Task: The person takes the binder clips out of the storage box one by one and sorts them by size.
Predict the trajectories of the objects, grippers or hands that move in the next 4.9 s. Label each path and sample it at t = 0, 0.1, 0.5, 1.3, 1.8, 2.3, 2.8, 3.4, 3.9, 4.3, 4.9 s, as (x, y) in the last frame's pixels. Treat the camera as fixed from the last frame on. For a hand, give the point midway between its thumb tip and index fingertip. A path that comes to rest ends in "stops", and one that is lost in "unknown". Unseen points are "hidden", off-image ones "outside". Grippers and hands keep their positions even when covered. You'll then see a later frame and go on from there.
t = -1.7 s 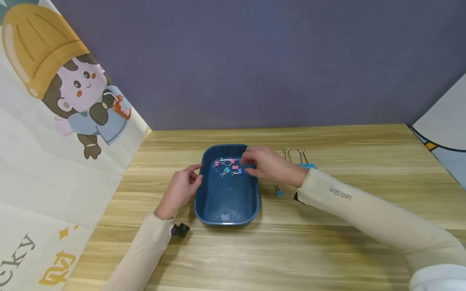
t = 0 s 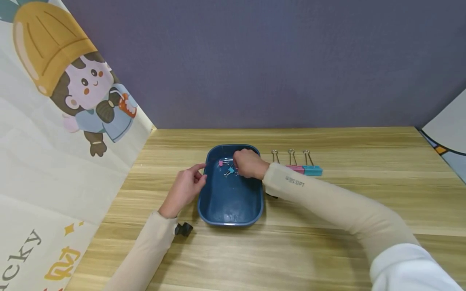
small pink binder clip: hidden hidden hidden (237, 166) (247, 159) (262, 161) (280, 171) (289, 190) (290, 194) stops
right hand: (241, 170) (241, 169) (239, 169) (237, 167) (251, 162) (267, 164) (284, 175) (294, 194) (294, 199) (294, 191) (278, 166)

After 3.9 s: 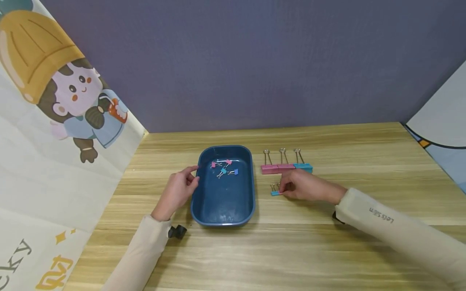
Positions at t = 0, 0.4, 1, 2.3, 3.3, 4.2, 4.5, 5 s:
small teal binder clip: (224, 171) (224, 171) (224, 171) (224, 171) hidden (224, 171) (228, 166) (235, 163)
right hand: (285, 197) (285, 189) (268, 165) (228, 171) (225, 176) (224, 175) (227, 170) (235, 168)

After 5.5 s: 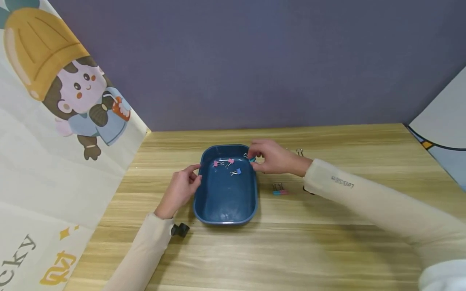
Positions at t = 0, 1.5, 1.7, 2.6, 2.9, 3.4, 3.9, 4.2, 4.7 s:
small teal binder clip: (252, 159) (291, 183) (293, 185) (289, 192) stops
right hand: (252, 163) (293, 186) (295, 189) (291, 196) (290, 189) (277, 176) (261, 169) (254, 168) (242, 170)

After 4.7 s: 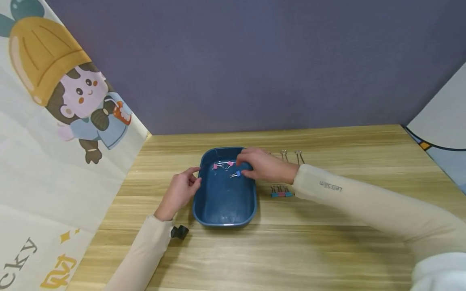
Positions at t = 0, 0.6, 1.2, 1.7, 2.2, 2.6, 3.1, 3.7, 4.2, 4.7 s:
small blue binder clip: (238, 173) (238, 173) hidden hidden (231, 173) (244, 167) (278, 159) (297, 178) (297, 191) (295, 193)
right hand: (241, 172) (234, 176) (238, 174) (238, 178) (236, 178) (242, 173) (277, 165) (299, 183) (298, 194) (297, 196)

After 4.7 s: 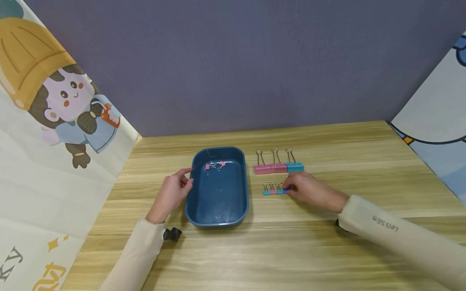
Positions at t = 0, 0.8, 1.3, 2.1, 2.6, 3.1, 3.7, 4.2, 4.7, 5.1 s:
small pink binder clip: (222, 163) (222, 163) (222, 163) (222, 163) hidden hidden (222, 169) (236, 168) (260, 165) (281, 172)
right hand: (288, 193) (259, 179) (237, 171) (222, 166) (223, 167) (224, 171) (222, 174) (237, 170) (260, 164) (281, 174)

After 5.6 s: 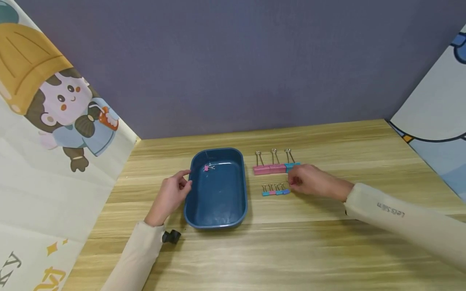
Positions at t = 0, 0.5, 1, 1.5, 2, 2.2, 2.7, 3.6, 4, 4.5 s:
right hand: (294, 187) (294, 195) (290, 191) (275, 175) (251, 167) (244, 167) (229, 167) (206, 173) stops

